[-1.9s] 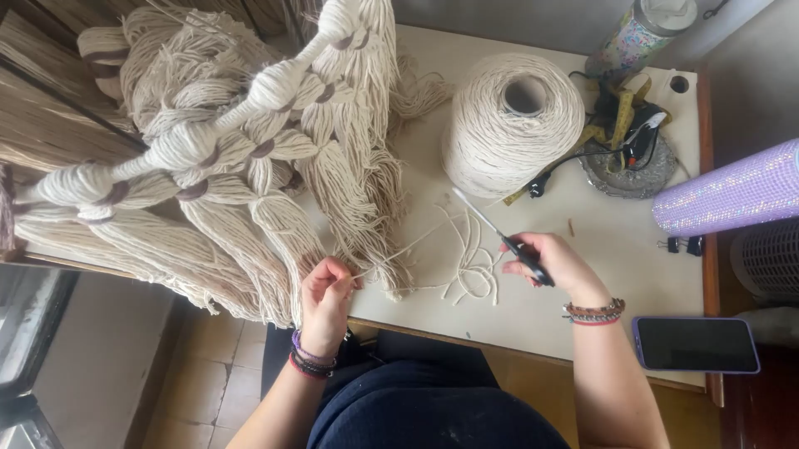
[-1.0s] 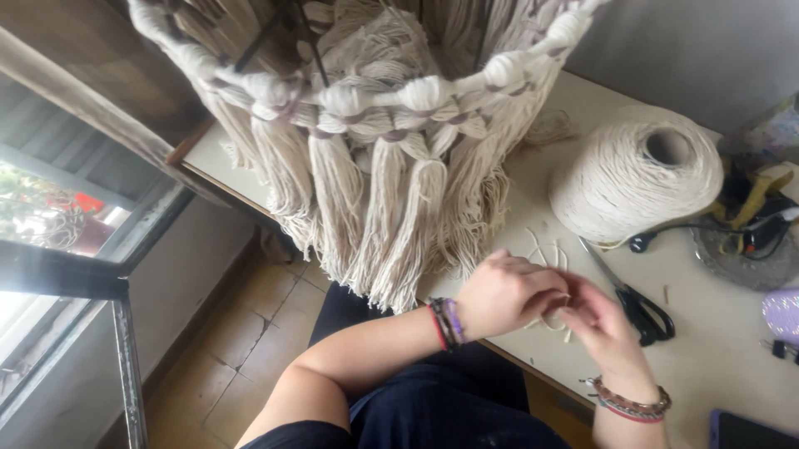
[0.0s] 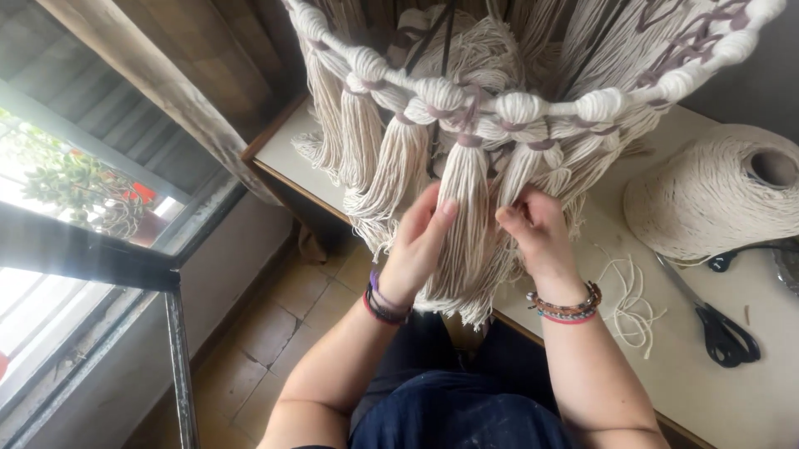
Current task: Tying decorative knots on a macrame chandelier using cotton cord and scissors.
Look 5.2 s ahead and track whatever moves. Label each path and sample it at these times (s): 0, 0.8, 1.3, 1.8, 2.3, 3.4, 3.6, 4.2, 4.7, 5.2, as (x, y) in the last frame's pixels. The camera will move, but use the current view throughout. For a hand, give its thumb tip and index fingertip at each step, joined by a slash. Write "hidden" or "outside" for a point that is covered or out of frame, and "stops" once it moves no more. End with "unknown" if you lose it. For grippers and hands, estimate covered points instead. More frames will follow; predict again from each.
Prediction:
left hand: (456, 199)/(469, 176) (452, 192)/(441, 172) (451, 208)/(443, 206) (378, 198)/(383, 178) (325, 241)/(303, 213) (437, 167)/(437, 223) (423, 156)/(439, 214) (498, 160)/(489, 197) (490, 192)/(491, 218) (508, 217)/(500, 221)
right hand: (497, 205)/(496, 201) (439, 190)/(465, 140) (440, 203)/(467, 163) (505, 216)/(502, 194) (476, 252)/(493, 269) (473, 152)/(474, 150) (470, 158)/(474, 163) (473, 215)/(491, 228) (489, 261)/(498, 236) (544, 186)/(539, 181)

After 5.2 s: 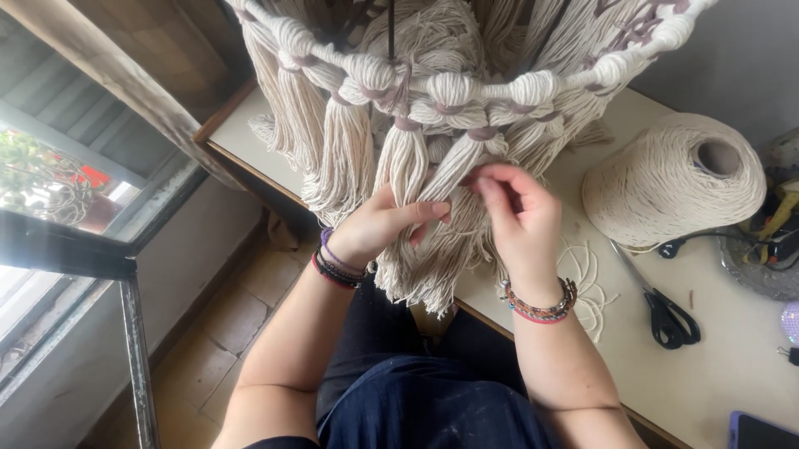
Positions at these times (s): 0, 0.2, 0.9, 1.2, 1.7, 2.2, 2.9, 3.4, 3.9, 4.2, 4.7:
short piece of cotton cord: hidden hidden (492, 179) (484, 165) (519, 152) (439, 208) (441, 178) (438, 189) (434, 198) (450, 191) (429, 175)
left hand: (447, 208)/(442, 212) (449, 211)/(445, 215) (439, 205)/(413, 191) (427, 212)/(393, 191) (384, 153)/(395, 178) (435, 202)/(449, 218) (437, 222)/(454, 221) (432, 149)/(437, 147) (457, 210)/(421, 165) (469, 191)/(474, 186) (433, 207)/(415, 183)
right hand: (485, 176)/(480, 172) (485, 172)/(475, 170) (505, 186)/(487, 195) (485, 162)/(472, 170) (566, 153)/(545, 162) (466, 230)/(459, 236) (476, 179)/(461, 187) (460, 180)/(448, 178) (452, 191)/(442, 197) (464, 183)/(457, 201) (448, 164)/(441, 172)

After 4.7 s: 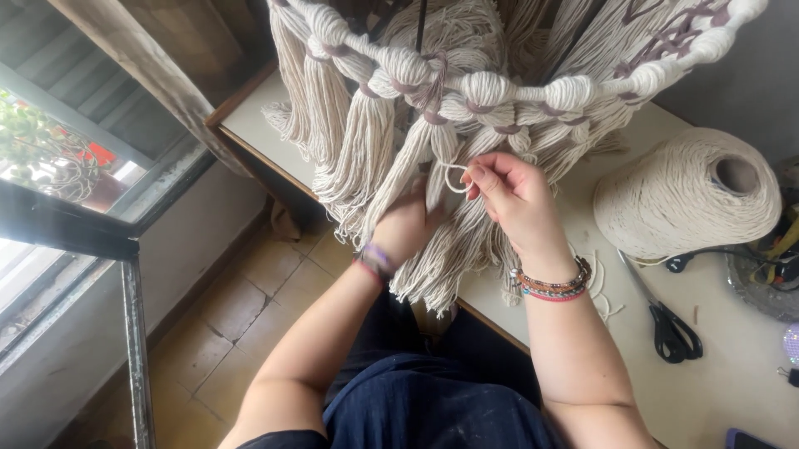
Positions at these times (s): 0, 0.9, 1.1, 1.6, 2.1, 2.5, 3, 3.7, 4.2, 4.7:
short piece of cotton cord: (452, 175) (460, 170) (464, 166) (470, 163) (466, 161) (469, 161) (471, 163) (468, 154) (467, 167) (469, 174)
left hand: (449, 207)/(432, 182) (424, 158)/(436, 184) (414, 150)/(430, 170) (405, 148)/(421, 163) (381, 152)/(397, 164) (366, 138)/(380, 154) (423, 172)/(421, 158) (433, 154)/(408, 177) (432, 161)/(414, 162) (425, 163)/(411, 168)
right hand: (473, 165)/(465, 172) (492, 170)/(516, 172) (501, 169)/(525, 182) (538, 166)/(560, 164) (565, 158)/(579, 156) (577, 142)/(579, 144) (543, 153)/(550, 155) (499, 159)/(517, 188) (503, 173)/(495, 177) (510, 186)/(507, 191)

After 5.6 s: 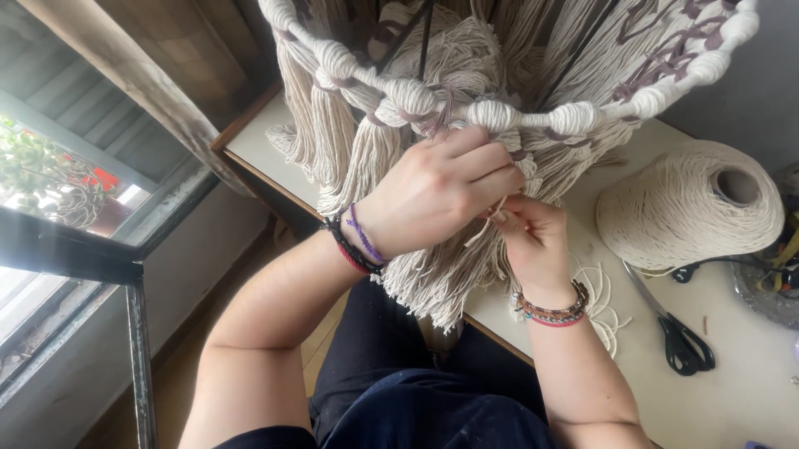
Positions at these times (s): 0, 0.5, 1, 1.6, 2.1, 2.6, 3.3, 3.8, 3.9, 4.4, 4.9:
macrame chandelier: (468, 125) (469, 123) (469, 125) (467, 128) (467, 128) (470, 130) (509, 117) (498, 124) stops
short piece of cotton cord: (494, 211) (491, 211) (488, 209) (492, 188) (468, 186) (474, 189) hidden hidden hidden hidden hidden
left hand: (503, 173)/(502, 183) (485, 194)/(483, 190) (489, 210)/(486, 195) (411, 174)/(417, 166) (405, 180)/(403, 179) (434, 204)/(412, 161) (490, 212)/(493, 183) (469, 273)/(452, 230) (449, 229)/(426, 185) (468, 221)/(459, 207) (455, 228)/(445, 213)
right hand: (494, 212)/(482, 212) (498, 210)/(485, 213) (497, 205)/(489, 207) (529, 189)/(516, 191) (522, 184)/(517, 185) (430, 232)/(456, 204) (543, 150)/(559, 132) (508, 243)/(533, 204) (491, 230)/(514, 190) (460, 194)/(476, 195) (466, 213)/(475, 175)

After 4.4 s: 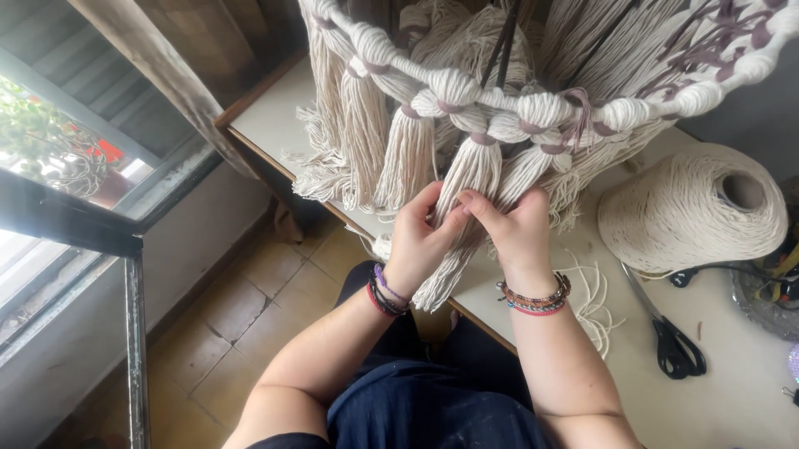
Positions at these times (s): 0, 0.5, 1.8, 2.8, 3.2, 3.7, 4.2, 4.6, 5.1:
left hand: (467, 209)/(459, 195) (454, 216)/(445, 200) (470, 170)/(476, 151) (473, 164)/(458, 149) (464, 179)/(455, 159) (459, 173)/(461, 156) (458, 170)/(461, 158) (467, 171)/(462, 155) (438, 176)/(443, 159)
right hand: (460, 181)/(476, 183) (465, 201)/(477, 164) (473, 165)/(491, 140) (481, 160)/(489, 141) (464, 159)/(489, 126) (468, 173)/(499, 126) (472, 157)/(504, 114) (468, 177)/(493, 126) (472, 179)/(485, 152)

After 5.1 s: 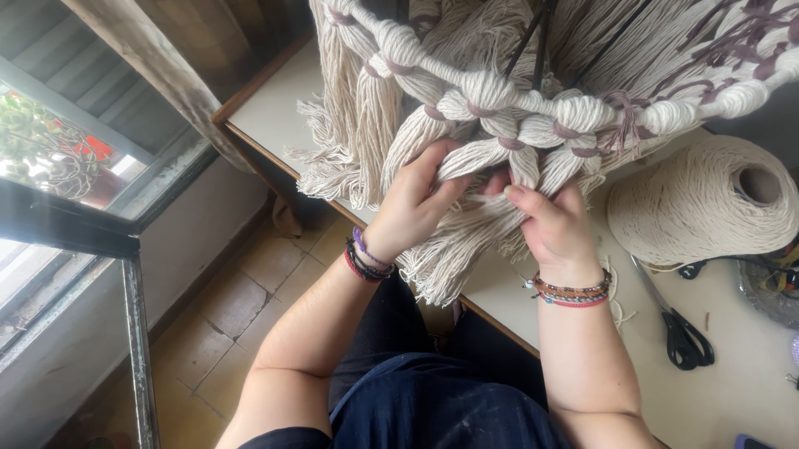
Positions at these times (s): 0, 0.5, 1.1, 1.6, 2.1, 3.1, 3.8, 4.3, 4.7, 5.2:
macrame chandelier: (519, 118) (520, 114) (523, 115) (520, 119) (521, 121) (528, 122) (526, 126) (525, 127) (500, 122) (510, 125)
left hand: (461, 181)/(466, 162) (350, 228)/(351, 207) (493, 165)/(491, 141) (500, 170)/(488, 149) (475, 192)/(471, 167) (516, 223)/(495, 186) (471, 236)/(485, 251) (499, 192)/(527, 189) (526, 195)/(525, 219) (477, 230)/(486, 195)
right hand: (500, 185)/(512, 156) (520, 212)/(524, 212) (501, 184)/(518, 170) (521, 192)/(528, 184) (494, 163)/(518, 135) (476, 234)/(485, 237) (540, 187)/(545, 166) (495, 229)/(515, 221) (514, 247)/(503, 235) (540, 232)/(533, 176)

